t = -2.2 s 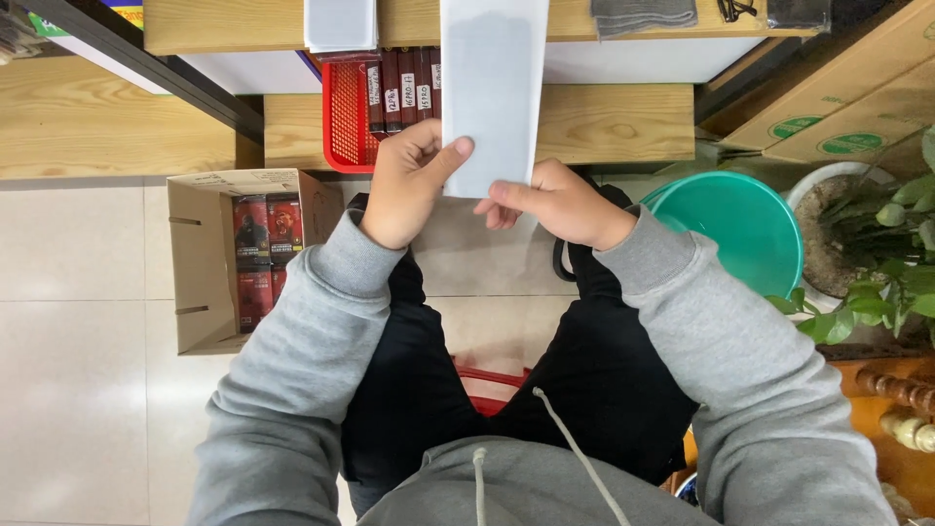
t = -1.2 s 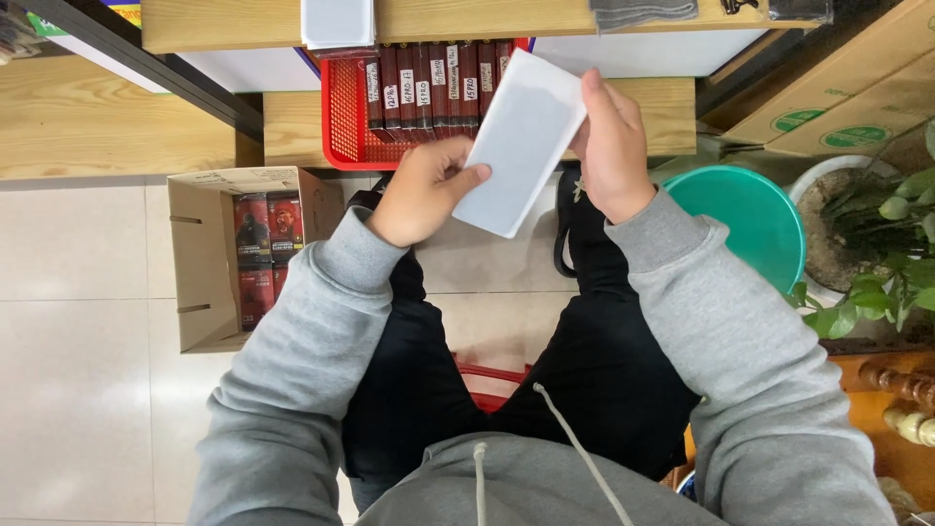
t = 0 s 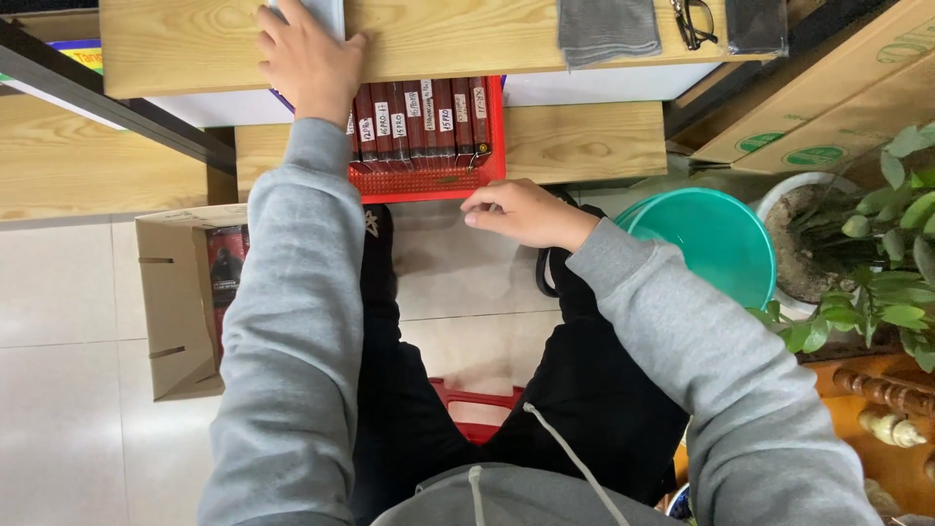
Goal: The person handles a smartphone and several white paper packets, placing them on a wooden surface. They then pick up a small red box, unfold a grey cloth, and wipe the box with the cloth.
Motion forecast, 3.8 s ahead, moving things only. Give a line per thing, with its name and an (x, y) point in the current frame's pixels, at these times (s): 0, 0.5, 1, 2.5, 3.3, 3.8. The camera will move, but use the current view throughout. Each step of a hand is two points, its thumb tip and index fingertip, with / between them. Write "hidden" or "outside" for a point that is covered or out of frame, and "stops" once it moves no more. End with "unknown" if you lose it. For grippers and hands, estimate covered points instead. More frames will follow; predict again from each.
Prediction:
stack of white paper packets: (324, 18) (305, 29) (320, 21) outside (435, 54) (415, 68)
left hand: (371, 35)/(281, 2) (351, 49)/(277, 23) (360, 52)/(280, 2) (474, 50)/outside (434, 72)/(412, 36) (417, 83)/(396, 55)
right hand: (469, 219)/(463, 214) (462, 239)/(460, 227) (456, 168)/(454, 162) (477, 23)/outside (571, 35)/(577, 6) (539, 53)/(546, 49)

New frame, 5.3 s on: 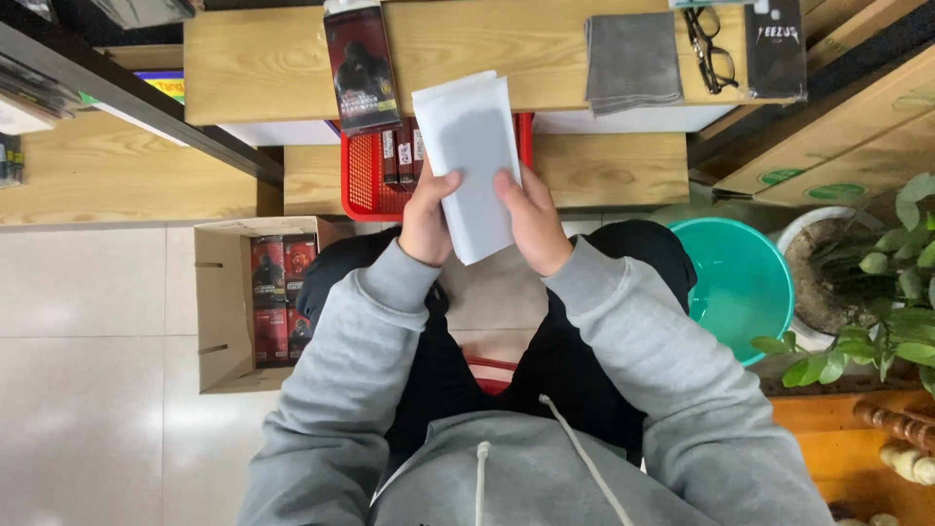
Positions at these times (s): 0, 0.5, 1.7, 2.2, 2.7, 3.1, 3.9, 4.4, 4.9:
stack of white paper packets: (470, 165) (449, 80) (469, 49) (466, 31) (473, 42) (478, 39) (482, 39) stops
left hand: (468, 173)/(457, 120) (446, 79)/(485, 39) (465, 42)/(492, 21) (444, 30)/(466, 4) (461, 38)/(454, 7) (442, 41)/outside (450, 42)/(446, 7) (439, 40)/(445, 11) (440, 62)/(440, 20)
right hand: (499, 168)/(485, 152) (472, 116)/(470, 130) (477, 92)/(486, 119) (481, 48)/(476, 84) (497, 66)/(499, 88) (509, 60)/(511, 83) (514, 54)/(511, 72) (521, 42)/(511, 62) (526, 44)/(514, 63)

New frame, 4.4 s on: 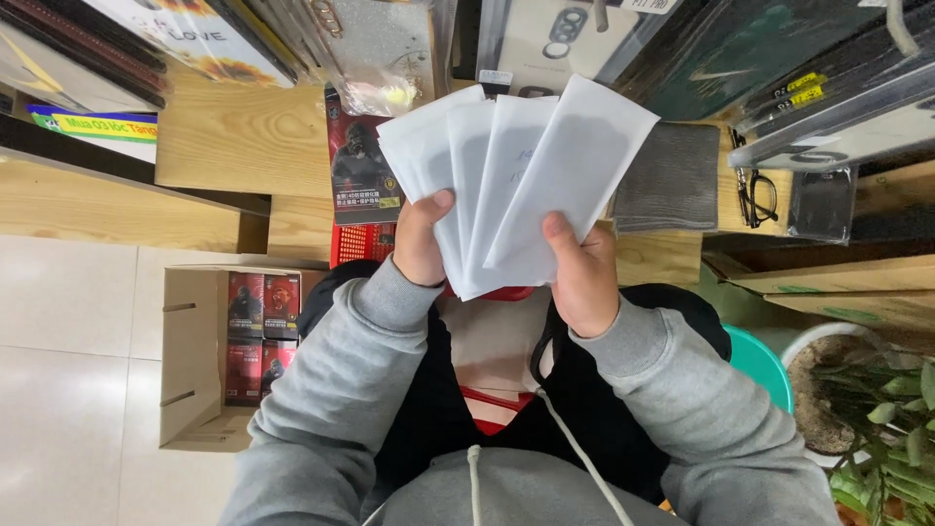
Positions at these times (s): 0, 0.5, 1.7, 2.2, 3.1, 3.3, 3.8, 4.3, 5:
stack of white paper packets: (508, 184) (507, 184) (507, 182) (509, 180) (513, 177) (513, 176) (513, 172) (512, 169) (521, 161)
left hand: (455, 185)/(465, 134) (454, 196)/(459, 135) (444, 180)/(435, 131) (419, 182)/(435, 135) (435, 177)/(439, 136) (449, 168)/(445, 127) (421, 166)/(430, 143) (409, 157)/(426, 145) (418, 153)/(419, 126)
right hand: (550, 202)/(536, 215) (555, 201)/(539, 214) (556, 203)/(541, 216) (564, 194)/(547, 210) (581, 183)/(556, 201) (578, 185)/(554, 202) (584, 190)/(563, 203) (584, 191)/(564, 203) (596, 192)/(575, 211)

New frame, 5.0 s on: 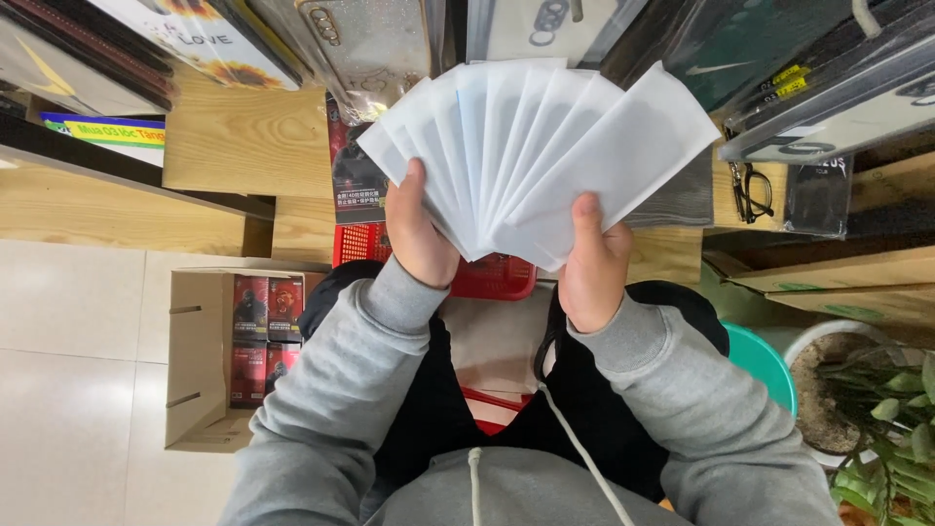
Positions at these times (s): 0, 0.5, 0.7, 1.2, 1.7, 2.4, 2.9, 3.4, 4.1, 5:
stack of white paper packets: (514, 158) (487, 193) (497, 186) (512, 152) (515, 155) (525, 175) (519, 179) (490, 184) (500, 174) (557, 186)
small red and black gorilla box: (358, 169) (358, 169) (358, 169) (358, 169) (358, 169) (358, 169) (358, 169) (358, 169) (358, 169) (469, 208)
left hand: (415, 151)/(416, 127) (519, 198)/(474, 153) (523, 196)/(489, 143) (517, 172)/(507, 129) (515, 179)/(493, 117) (531, 210)/(513, 160) (524, 200)/(504, 161) (551, 229)/(447, 135) (537, 209)/(466, 136) (476, 261)/(454, 202)
right hand: (587, 186)/(568, 205) (508, 226)/(542, 163) (494, 224)/(535, 152) (514, 176)/(539, 138) (491, 177)/(533, 116) (501, 194)/(528, 142) (500, 198)/(515, 163) (483, 210)/(506, 180) (480, 195)/(492, 161) (523, 188)/(546, 170)

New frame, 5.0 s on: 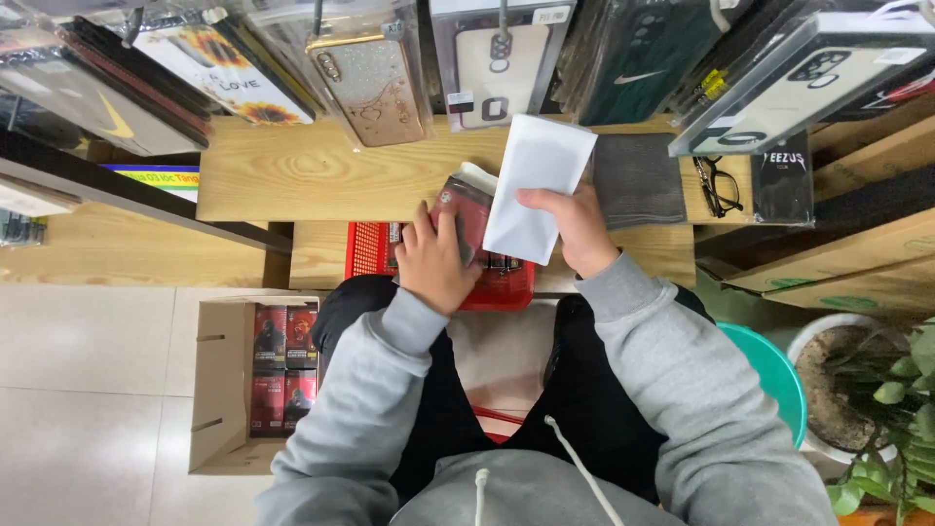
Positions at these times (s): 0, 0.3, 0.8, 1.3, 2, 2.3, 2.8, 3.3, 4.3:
stack of white paper packets: (535, 188) (538, 203) (536, 217) (543, 218) (610, 170) (604, 174) (586, 195) (553, 208) (503, 221)
small red and black gorilla box: (462, 216) (473, 223) (493, 268) (481, 240) (471, 227) (493, 248) (485, 247) (489, 247) (489, 231)
left hand: (473, 268)/(450, 215) (489, 279)/(467, 219) (507, 284)/(494, 217) (477, 248)/(480, 201) (460, 244)/(457, 195) (484, 263)/(488, 207) (480, 256)/(480, 204) (497, 257)/(485, 207) (489, 248)/(471, 203)
right hand: (504, 190)/(525, 177) (514, 204)/(526, 183) (517, 231)/(525, 205) (524, 249)/(533, 203) (608, 187)/(602, 150) (593, 202)/(591, 160) (565, 236)/(569, 203) (520, 250)/(525, 220) (519, 218)/(521, 211)

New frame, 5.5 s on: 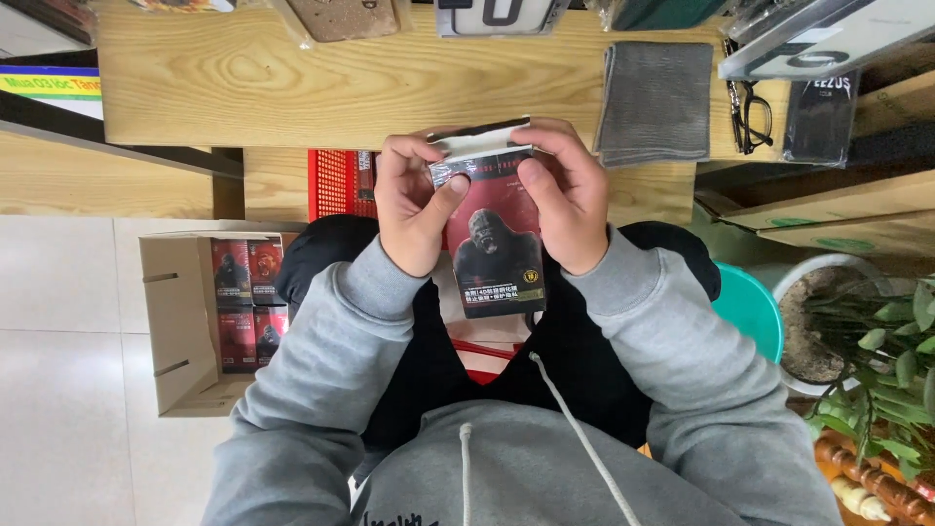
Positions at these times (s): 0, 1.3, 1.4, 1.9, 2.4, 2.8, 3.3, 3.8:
small red and black gorilla box: (492, 231) (512, 112) (511, 115) (510, 115) (512, 108) (512, 107) (512, 101) (500, 115)
left hand: (456, 175)/(433, 156) (499, 90)/(513, 74) (494, 93)/(511, 75) (499, 99)/(509, 82) (508, 101)/(505, 84) (503, 95)/(511, 80) (481, 76)/(456, 33) (532, 159)/(492, 54)
right hand: (524, 160)/(514, 133) (557, 82)/(540, 65) (552, 86)/(538, 72) (553, 92)/(537, 79) (541, 90)/(535, 75) (538, 88)/(536, 81) (540, 87)/(560, 89) (578, 92)/(543, 99)

